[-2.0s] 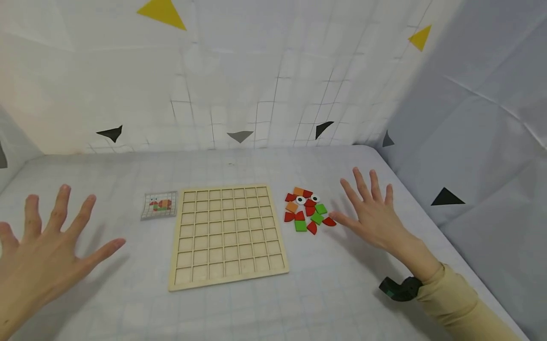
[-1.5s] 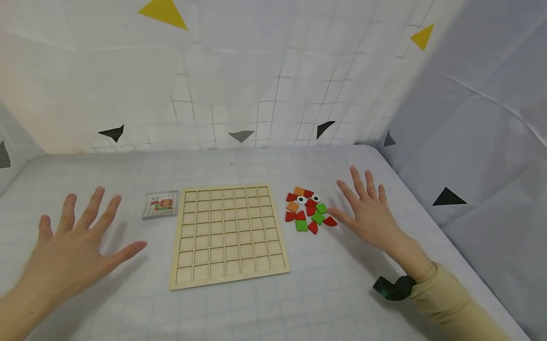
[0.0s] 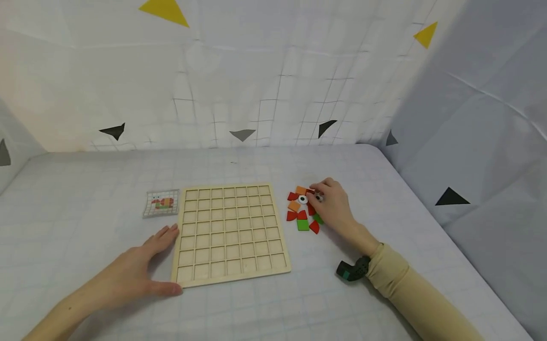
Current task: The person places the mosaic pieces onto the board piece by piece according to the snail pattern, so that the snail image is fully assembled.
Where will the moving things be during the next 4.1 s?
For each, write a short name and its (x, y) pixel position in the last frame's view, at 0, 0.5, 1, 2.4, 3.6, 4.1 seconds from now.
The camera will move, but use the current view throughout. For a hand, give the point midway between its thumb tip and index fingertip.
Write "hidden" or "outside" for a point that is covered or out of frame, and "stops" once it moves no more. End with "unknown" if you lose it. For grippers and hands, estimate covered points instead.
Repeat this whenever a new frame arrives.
red quarter-circle tile: (310, 191) (308, 191) (307, 192) (305, 191) (262, 207) (258, 208)
right hand: (314, 193) (312, 193) (312, 193) (309, 191) (265, 209) (262, 210)

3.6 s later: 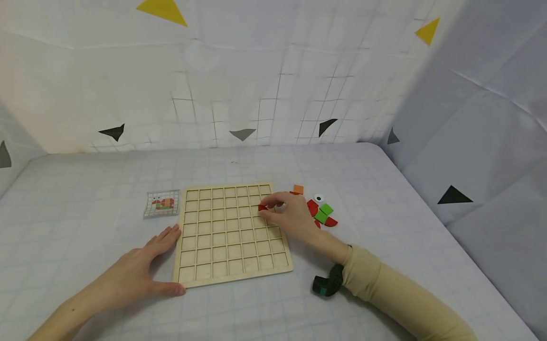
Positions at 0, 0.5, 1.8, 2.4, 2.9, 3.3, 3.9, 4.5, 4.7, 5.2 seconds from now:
right hand: (265, 209) (262, 210) (264, 212) (264, 212) (273, 203) (295, 187) (306, 189) stops

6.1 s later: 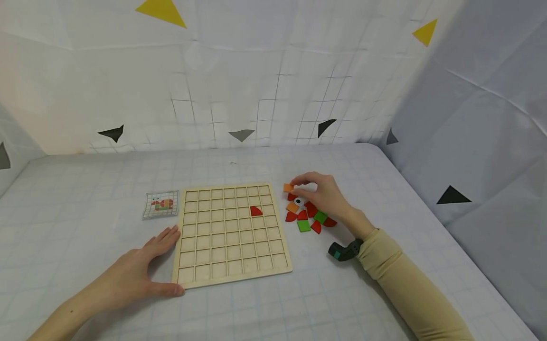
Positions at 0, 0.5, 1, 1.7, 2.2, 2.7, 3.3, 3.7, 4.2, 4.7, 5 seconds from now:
orange square tile: (289, 188) (270, 197) (256, 209) (248, 208) stops
right hand: (298, 189) (281, 198) (266, 209) (256, 208) (256, 208) (255, 209) (269, 200) (308, 201) (324, 212) (319, 213) (319, 211)

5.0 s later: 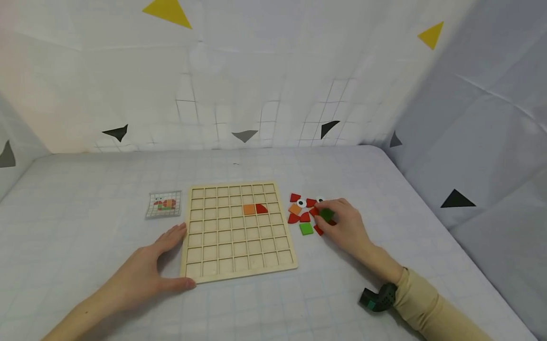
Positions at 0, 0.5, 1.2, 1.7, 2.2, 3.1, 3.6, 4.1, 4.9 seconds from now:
red quarter-circle tile: (293, 219) (293, 219) (293, 219) (293, 219) (293, 219) (293, 219) (290, 215) (293, 214) (266, 219)
right hand: (322, 213) (322, 212) (321, 214) (323, 212) (321, 214) (306, 220) (294, 217) (296, 214) (269, 220)

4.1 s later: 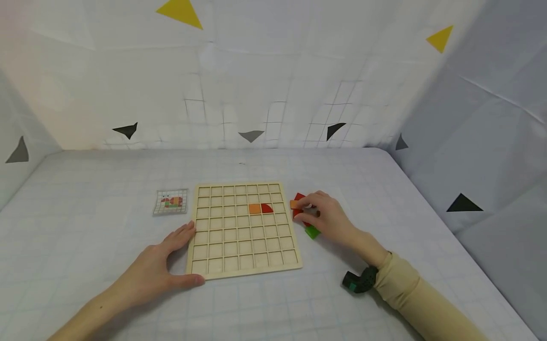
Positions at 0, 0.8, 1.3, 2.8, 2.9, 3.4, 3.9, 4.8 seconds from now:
red quarter-circle tile: (297, 214) (271, 219) stops
orange square tile: (294, 205) hidden hidden (296, 204) (296, 202) (296, 200) (295, 200) (277, 208)
right hand: (301, 214) (275, 220) (275, 218) (299, 203) (300, 202) (303, 199) (304, 199) (286, 208)

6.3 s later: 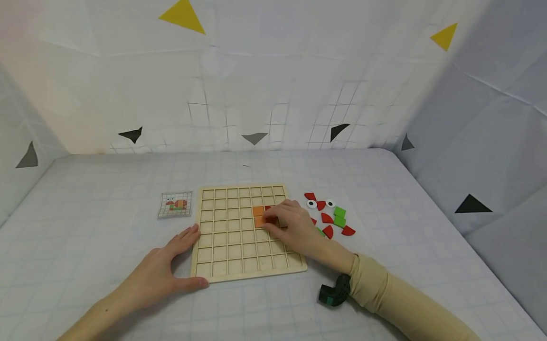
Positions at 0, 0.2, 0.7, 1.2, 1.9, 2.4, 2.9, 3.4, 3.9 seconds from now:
right hand: (268, 223) (268, 223) (269, 223) (287, 204) (318, 193) (312, 196) stops

